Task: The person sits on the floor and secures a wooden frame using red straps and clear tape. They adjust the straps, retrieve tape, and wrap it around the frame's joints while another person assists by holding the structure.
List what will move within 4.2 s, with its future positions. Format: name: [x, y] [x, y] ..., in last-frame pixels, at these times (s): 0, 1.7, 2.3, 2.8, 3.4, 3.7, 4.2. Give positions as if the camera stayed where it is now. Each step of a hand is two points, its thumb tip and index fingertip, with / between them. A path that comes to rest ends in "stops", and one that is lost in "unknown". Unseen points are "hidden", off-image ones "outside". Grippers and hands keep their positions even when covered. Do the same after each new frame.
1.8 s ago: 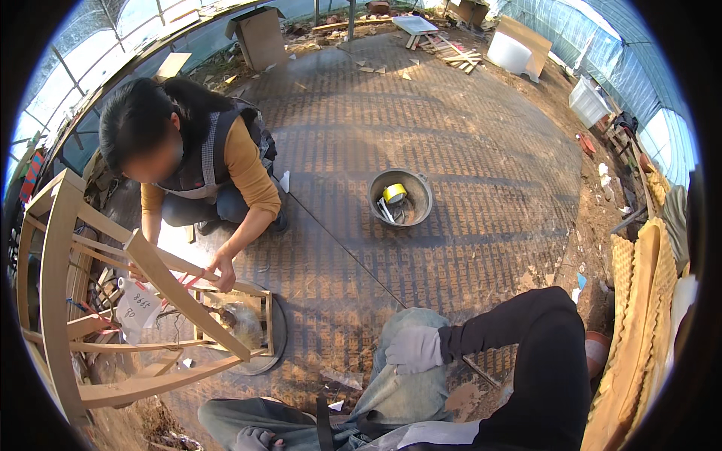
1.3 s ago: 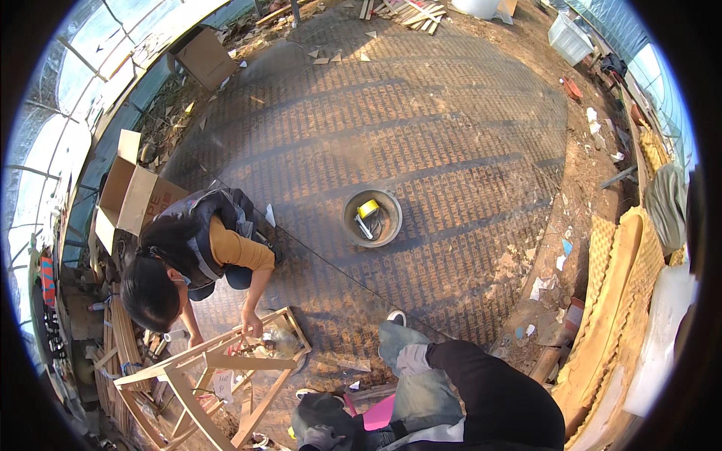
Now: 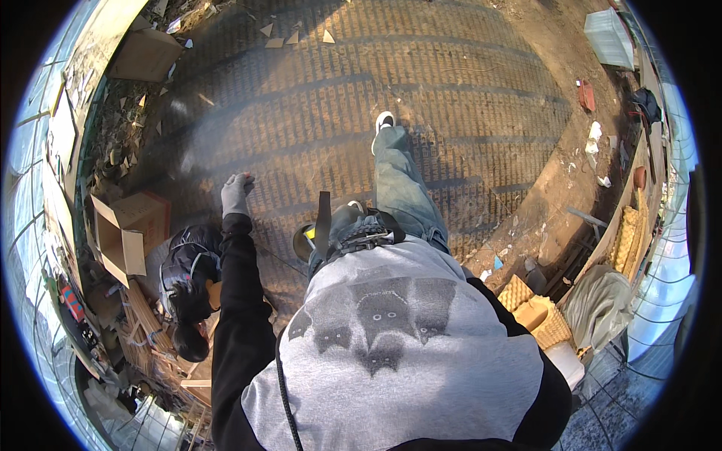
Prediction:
roll of clear stretch film: hidden outside hidden outside [452, 61] [467, 168] [417, 344]
left hand: [244, 177]/[250, 177] outside outside outside [462, 23]/[458, 47] [487, 195]/[469, 201] [416, 382]/[406, 372]

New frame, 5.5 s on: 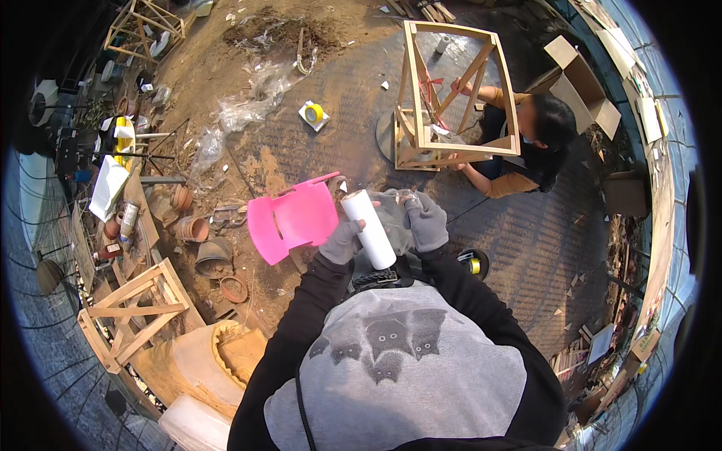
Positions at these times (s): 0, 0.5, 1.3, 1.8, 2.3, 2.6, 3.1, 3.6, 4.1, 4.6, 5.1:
roll of clear stretch film: [369, 229] [348, 168] [354, 138] [378, 141] [376, 146] [357, 168] [350, 169] [356, 166] [354, 162] [377, 166] [395, 177]
left hand: [362, 222]/[377, 206] [352, 131]/[367, 141] [360, 107]/[362, 115] [382, 117]/[380, 119] [381, 141]/[381, 145] [359, 158]/[365, 165] [351, 169]/[361, 171] [361, 178]/[366, 166] [362, 175]/[367, 163] [378, 174]/[382, 165] [391, 180]/[397, 172]
right hand: [407, 199]/[403, 199] [398, 144]/[392, 148] [378, 144]/[374, 150] [390, 146]/[384, 146] [393, 174]/[391, 176] [398, 191]/[400, 193] [417, 209]/[417, 210] [433, 199]/[436, 201] [431, 190]/[432, 192] [404, 183]/[407, 182] [387, 175]/[397, 173]

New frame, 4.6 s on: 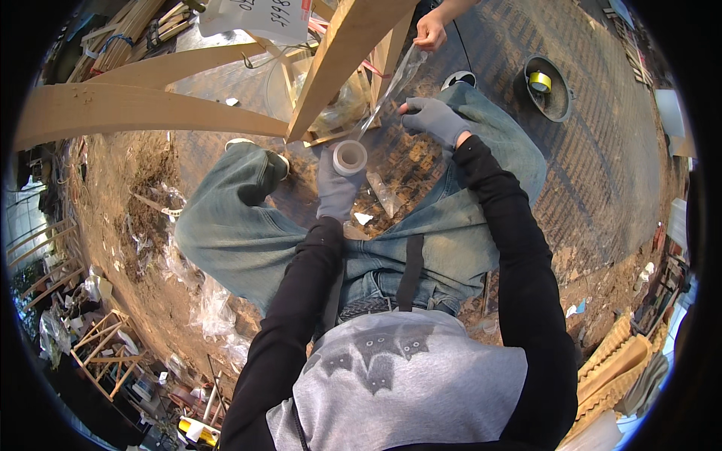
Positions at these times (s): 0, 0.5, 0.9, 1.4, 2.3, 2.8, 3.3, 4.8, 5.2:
roll of clear stretch film: [349, 160] [377, 136] [377, 139] [399, 118] [311, 185] [280, 177] [258, 187] [306, 168] [285, 176]
left hand: [365, 167]/[349, 150] [389, 145]/[375, 124] [355, 144]/[355, 139] [373, 124]/[387, 124] [275, 169]/[282, 168] [251, 177]/[263, 172] [235, 188]/[247, 177] [295, 162]/[310, 155] [274, 167]/[287, 160]
right hand: [404, 120]/[402, 113] [377, 149]/[382, 124] [378, 151]/[386, 140] [407, 123]/[415, 113] [328, 215]/[335, 193] [285, 198]/[291, 179] [263, 210]/[265, 192] [288, 191]/[304, 175] [267, 217]/[278, 188]

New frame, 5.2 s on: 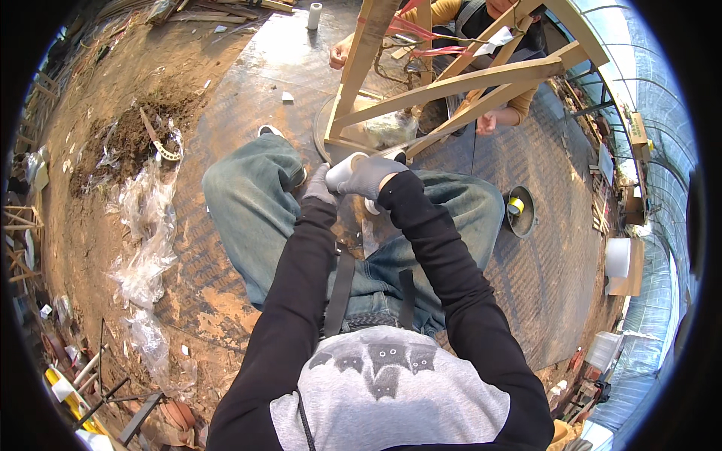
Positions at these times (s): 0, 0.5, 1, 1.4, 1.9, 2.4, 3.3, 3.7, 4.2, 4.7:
roll of clear stretch film: [346, 171] [293, 101] [315, 47] [327, 38] [328, 38] [349, 45] [350, 60] [319, 85] [332, 114] [349, 134]
left hand: [323, 164]/[335, 165] [280, 113]/[289, 111] [298, 51]/[305, 53] [349, 71]/[343, 64] [349, 72]/[343, 61] [341, 76]/[345, 60] [344, 59]/[348, 55] [344, 96]/[348, 93] [333, 157]/[334, 161] [335, 144]/[342, 146]
right hand: [343, 186]/[356, 172] [277, 106]/[288, 106] [322, 28]/[318, 34] [347, 17]/[341, 20] [346, 18]/[342, 22] [355, 18]/[355, 20] [348, 48]/[353, 44] [311, 64]/[316, 65] [312, 111]/[327, 112] [339, 134]/[346, 135]

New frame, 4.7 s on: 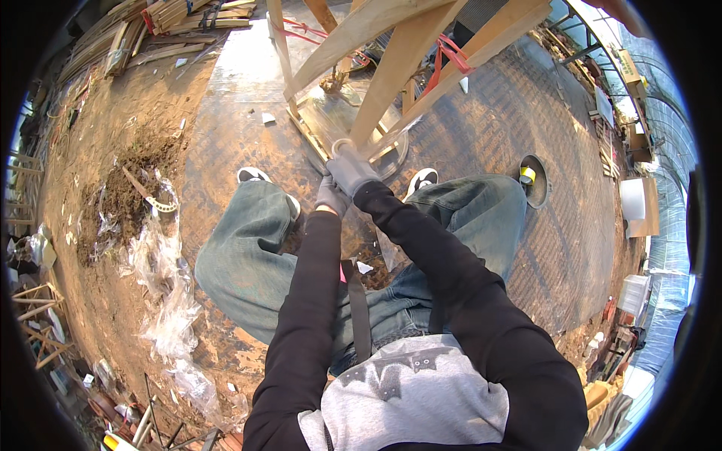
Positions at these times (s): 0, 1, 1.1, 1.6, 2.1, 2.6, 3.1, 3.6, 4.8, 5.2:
roll of clear stretch film: [343, 153] [344, 199] [332, 197] [303, 198] [272, 179] [288, 172] [302, 190] [301, 184] [327, 156] [305, 159]
left hand: [331, 165]/[338, 165] [337, 200]/[340, 196] [325, 200]/[330, 195] [295, 187]/[305, 187] [257, 175]/[266, 175] [272, 179]/[280, 181] [289, 192]/[296, 189] [291, 184]/[299, 182] [314, 174]/[317, 168] [292, 163]/[299, 166]
right hand: [332, 161]/[340, 158] [338, 210]/[345, 209] [326, 211]/[333, 211] [288, 220]/[296, 220] [254, 211]/[261, 201] [269, 183]/[276, 191] [282, 212]/[288, 214] [286, 217]/[290, 206] [311, 166]/[314, 169] [286, 172]/[294, 170]

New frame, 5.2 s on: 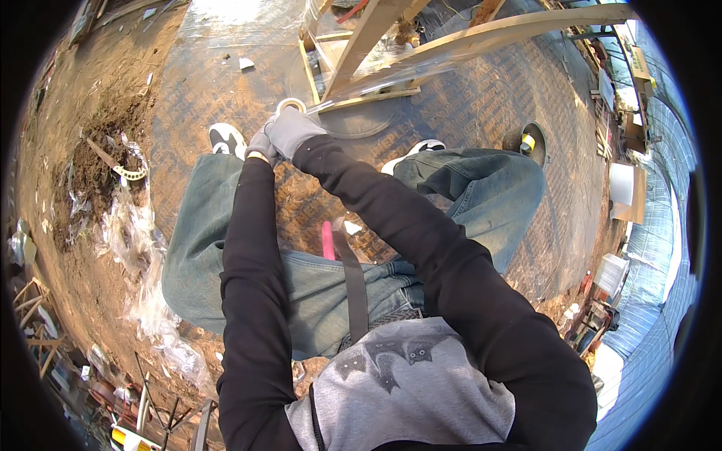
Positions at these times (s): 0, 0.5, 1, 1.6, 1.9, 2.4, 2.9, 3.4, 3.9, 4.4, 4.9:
roll of clear stretch film: [290, 113] [284, 116] [239, 103] [233, 90] [248, 76] [244, 117] [299, 166] [268, 123] [355, 76] [348, 64] [326, 66]
left hand: [274, 116]/[282, 118] [263, 118]/[274, 115] [220, 113]/[232, 110] [217, 128]/[216, 103] [231, 130]/[231, 99] [242, 148]/[248, 130] [292, 179]/[301, 166] [270, 149]/[283, 135] [300, 100]/[315, 119] [305, 121]/[312, 135] [303, 147]/[305, 120]
right hand: [267, 131]/[278, 127] [263, 138]/[273, 136] [220, 128]/[236, 131] [207, 130]/[225, 125] [219, 114]/[241, 101] [232, 172]/[248, 148] [276, 217]/[301, 194] [240, 174]/[270, 157] [329, 102]/[340, 99] [320, 83]/[355, 81] [307, 85]/[346, 73]

